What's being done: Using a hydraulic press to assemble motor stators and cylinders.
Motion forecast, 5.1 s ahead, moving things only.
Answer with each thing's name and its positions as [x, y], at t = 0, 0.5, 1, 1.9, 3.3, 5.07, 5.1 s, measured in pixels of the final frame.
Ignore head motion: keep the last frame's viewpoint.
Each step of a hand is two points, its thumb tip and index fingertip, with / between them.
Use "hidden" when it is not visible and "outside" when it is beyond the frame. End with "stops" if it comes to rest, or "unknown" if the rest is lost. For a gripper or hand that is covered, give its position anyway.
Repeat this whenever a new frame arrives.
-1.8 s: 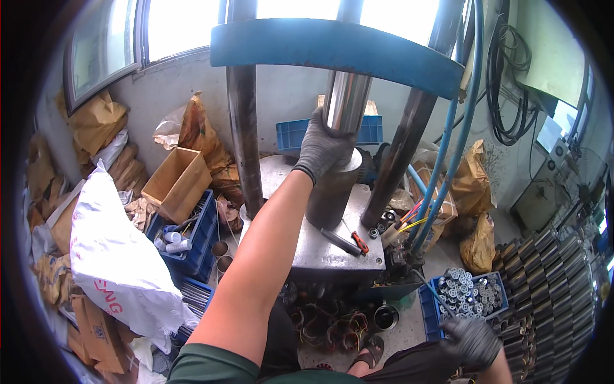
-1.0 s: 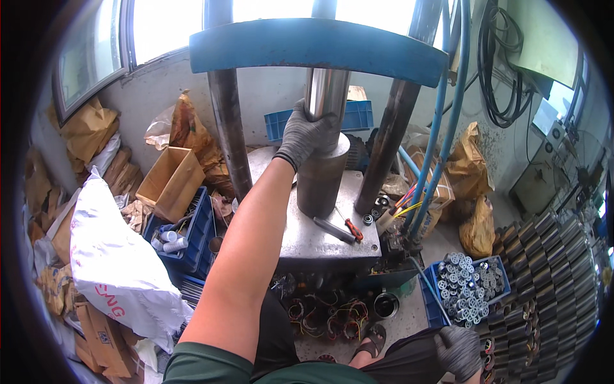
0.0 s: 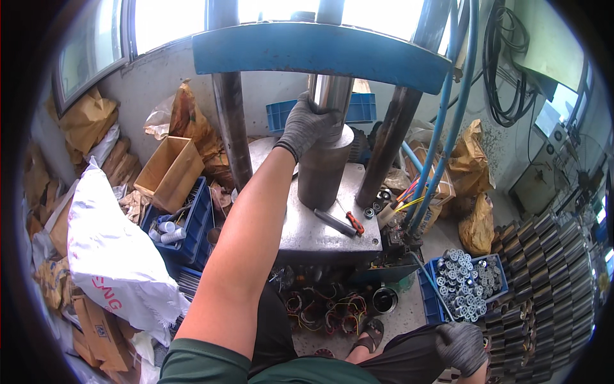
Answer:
shiny steel motor housing cylinder: [331, 98] [330, 101] [331, 105] [329, 109] [305, 168] [274, 185] [275, 186]
dull grey metal support sleeve: [328, 136] hidden hidden hidden [335, 201] [330, 118] [332, 117]
blue press lever with chrome ball knob: [434, 289] [435, 288] [437, 286] [435, 285] [452, 233] [465, 290] [465, 290]
left hand: [342, 114]/[322, 101] [339, 117]/[319, 104] [340, 120]/[319, 109] [338, 123]/[317, 112] [327, 196]/[307, 163] [298, 205]/[273, 183] [304, 207]/[276, 182]
right hand: [439, 338]/[440, 332] [444, 337]/[442, 329] [445, 333]/[446, 321] [446, 334]/[444, 323] [476, 176]/[487, 161] [319, 135]/[345, 112] [318, 133]/[345, 111]

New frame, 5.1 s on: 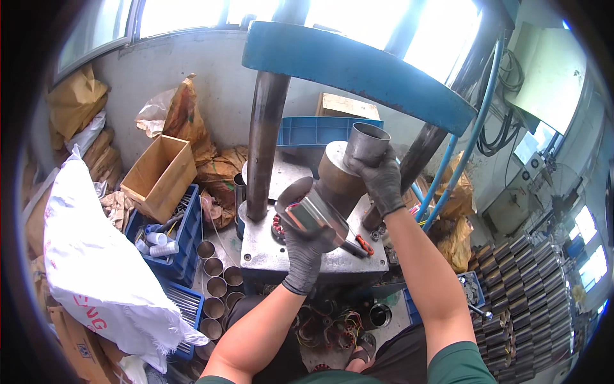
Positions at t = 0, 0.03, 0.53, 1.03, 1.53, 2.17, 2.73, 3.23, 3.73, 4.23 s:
shiny steel motor housing cylinder: [308, 208] [310, 209] [378, 262] [418, 323] outside [444, 361] [438, 344] hidden hidden hidden
stator with red windings and coloured wires: [281, 228] [281, 228] [281, 228] [291, 220] [268, 213] [268, 227] [271, 242] [349, 272] [385, 277] [373, 287]
left hand: [331, 230]/[301, 205] [336, 232]/[305, 205] [373, 285]/[374, 245] [313, 235]/[312, 218] [280, 234]/[281, 213] [277, 235]/[275, 220] [286, 245]/[283, 233] [348, 275]/[346, 256] [352, 278]/[356, 259] [359, 280]/[365, 271]
right hand: [350, 162]/[373, 141] [348, 158]/[371, 139] [392, 262]/[377, 247] [429, 328]/[425, 322] outside [442, 362]/[439, 362] [427, 343]/[424, 343] [384, 316]/[379, 304] [401, 273]/[381, 269] [383, 284]/[370, 276]

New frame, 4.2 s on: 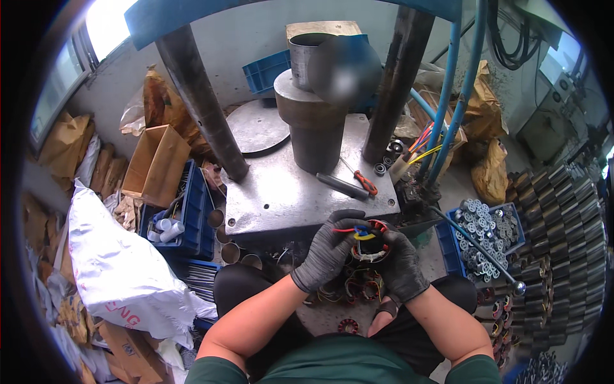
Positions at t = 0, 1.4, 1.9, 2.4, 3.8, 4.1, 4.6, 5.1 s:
stator with red windings and coloured wires: [370, 241] [372, 244] [364, 251] [363, 252] [393, 222] [359, 56] [312, 31] [312, 34]
left hand: [354, 231]/[362, 220] [367, 250]/[365, 223] [364, 244]/[357, 230] [366, 245]/[360, 229] [374, 235]/[393, 201] [348, 86]/[351, 55] [334, 41]/[303, 46] [325, 51]/[303, 49]
right hand: [387, 234]/[371, 224] [366, 257]/[374, 224] [381, 243]/[367, 225] [369, 274]/[366, 225] [398, 244]/[393, 193] [401, 224]/[388, 212] [384, 230]/[372, 215] [385, 237]/[376, 219]

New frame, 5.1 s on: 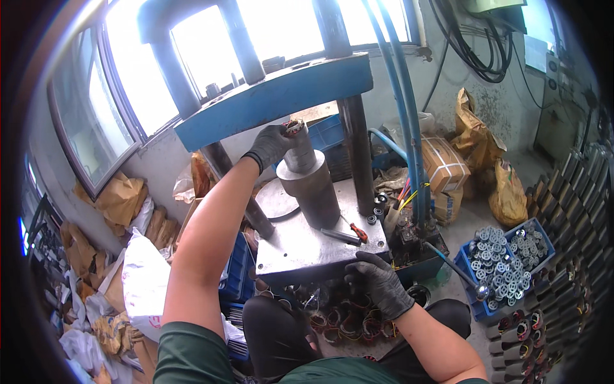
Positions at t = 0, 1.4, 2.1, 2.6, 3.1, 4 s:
shiny steel motor housing cylinder: hidden [240, 345] [266, 353] [263, 353] [195, 256] [271, 110]
blue press lever with chrome ball knob: [453, 266] [453, 267] [472, 250] [448, 221] [448, 222] [443, 227]
left hand: [303, 140]/[293, 140] [256, 194]/[257, 189] [285, 360]/[271, 360] [275, 356]/[268, 358] [192, 267]/[205, 253] [259, 101]/[266, 107]
right hand: [360, 266]/[357, 255] [398, 267]/[394, 246] [498, 271]/[502, 250] [482, 173]/[498, 158] [477, 186]/[498, 170] [471, 190]/[493, 170]

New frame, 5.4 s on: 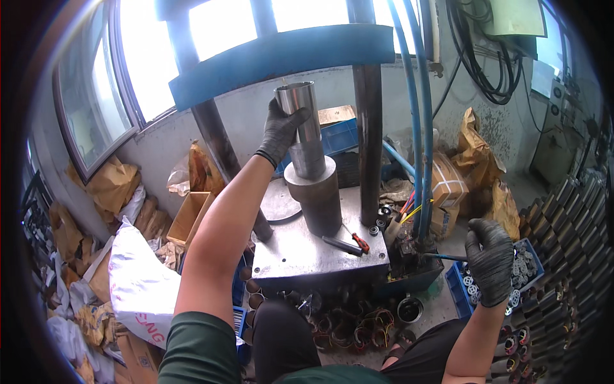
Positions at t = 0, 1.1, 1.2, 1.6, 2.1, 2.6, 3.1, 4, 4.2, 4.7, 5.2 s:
shiny steel motor housing cylinder: [298, 112] [276, 126] [272, 127] [269, 130] [258, 143] [266, 143] [266, 142] [275, 146] [277, 148] [277, 152] [277, 155]
blue press lever with chrome ball knob: [449, 257] [440, 291] [440, 291] [439, 290] [440, 290] [437, 283] [440, 257] [439, 288] stops
left hand: [309, 111]/[290, 98] [319, 145]/[304, 132] [318, 146]/[303, 132] [320, 143]/[302, 132] [304, 135]/[302, 127] [308, 137]/[304, 127] [318, 146]/[300, 132] [314, 142]/[301, 129] [315, 144]/[303, 132] stops
right hand: [473, 233]/[474, 227] [442, 346]/[454, 342] [443, 345]/[455, 341] [448, 338]/[454, 335] [451, 338]/[452, 333] [459, 318]/[455, 311] [465, 237]/[471, 219] [449, 331]/[457, 331] [451, 330]/[458, 330] [450, 330]/[459, 331] [457, 327]/[456, 321]

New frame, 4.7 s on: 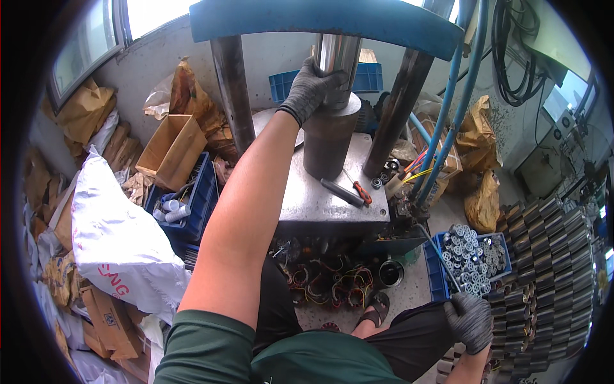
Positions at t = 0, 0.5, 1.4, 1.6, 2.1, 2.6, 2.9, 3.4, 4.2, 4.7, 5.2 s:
dull grey metal support sleeve: [335, 99] [335, 99] [335, 99] hidden hidden hidden hidden hidden [337, 104] [327, 164] [318, 189]
shiny steel motor housing cylinder: [337, 60] [334, 64] [333, 71] [335, 72] [335, 74] [335, 75] [334, 76] [335, 76] [336, 71] [295, 132] [289, 171]
blue press lever with chrome ball knob: [441, 259] [442, 258] [442, 261] [443, 261] [444, 261] [445, 258] [444, 259] [444, 255] [464, 211] [464, 223] [463, 275]
left hand: [347, 78]/[326, 63] [345, 79]/[327, 63] [345, 83]/[329, 72] [344, 85]/[329, 73] [343, 86]/[329, 75] [344, 87]/[329, 76] [342, 85]/[328, 75] [343, 87]/[329, 75] [352, 77]/[330, 60] [325, 154]/[298, 120] [294, 172]/[300, 163]
right hand: [448, 305]/[456, 308] [456, 303]/[455, 297] [453, 307]/[451, 297] [452, 309]/[450, 299] [452, 310]/[450, 298] [456, 304]/[454, 291] [454, 305]/[452, 294] [462, 297]/[459, 285] [501, 163]/[498, 158] [503, 186]/[501, 178] [394, 266]/[397, 235]

